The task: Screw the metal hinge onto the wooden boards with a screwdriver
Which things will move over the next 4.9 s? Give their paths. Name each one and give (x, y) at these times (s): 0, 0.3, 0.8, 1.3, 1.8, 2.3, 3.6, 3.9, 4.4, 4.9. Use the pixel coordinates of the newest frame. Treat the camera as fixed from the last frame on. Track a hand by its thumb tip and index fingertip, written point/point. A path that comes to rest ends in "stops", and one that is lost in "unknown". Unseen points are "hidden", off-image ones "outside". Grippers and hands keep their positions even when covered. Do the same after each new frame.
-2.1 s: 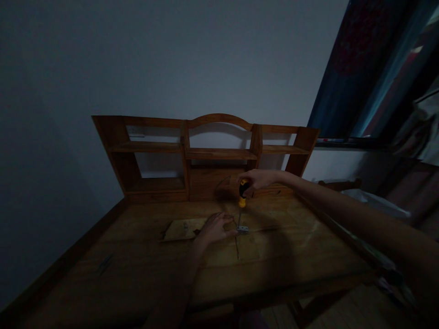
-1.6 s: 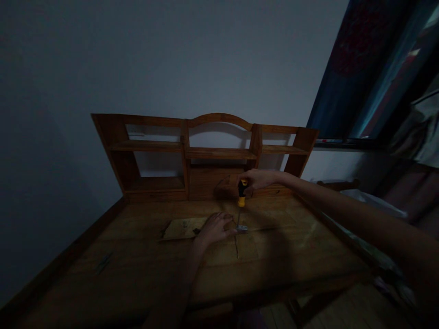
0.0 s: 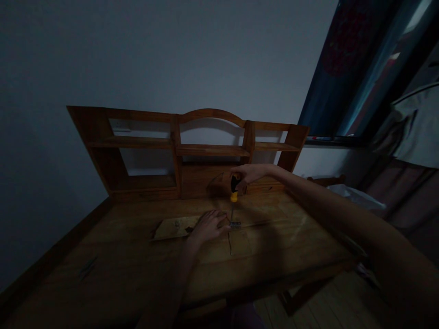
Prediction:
right hand: (235, 190)/(232, 182) (230, 188)/(235, 185) (230, 189)/(235, 183) (229, 187)/(232, 182) (233, 188)/(230, 179) (231, 189)/(230, 183) (226, 187)/(227, 180) (225, 186)/(227, 181) (226, 186)/(226, 181) (221, 185)/(233, 180)

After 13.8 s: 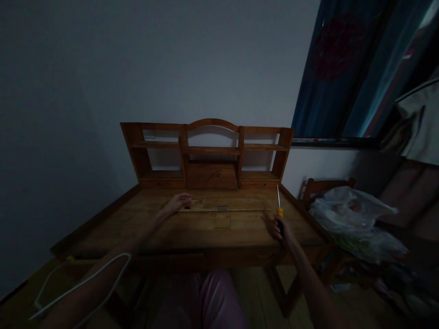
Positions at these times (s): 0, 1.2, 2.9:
left hand: (192, 199)/(191, 198) (224, 202)/(227, 203) (226, 204)/(229, 205)

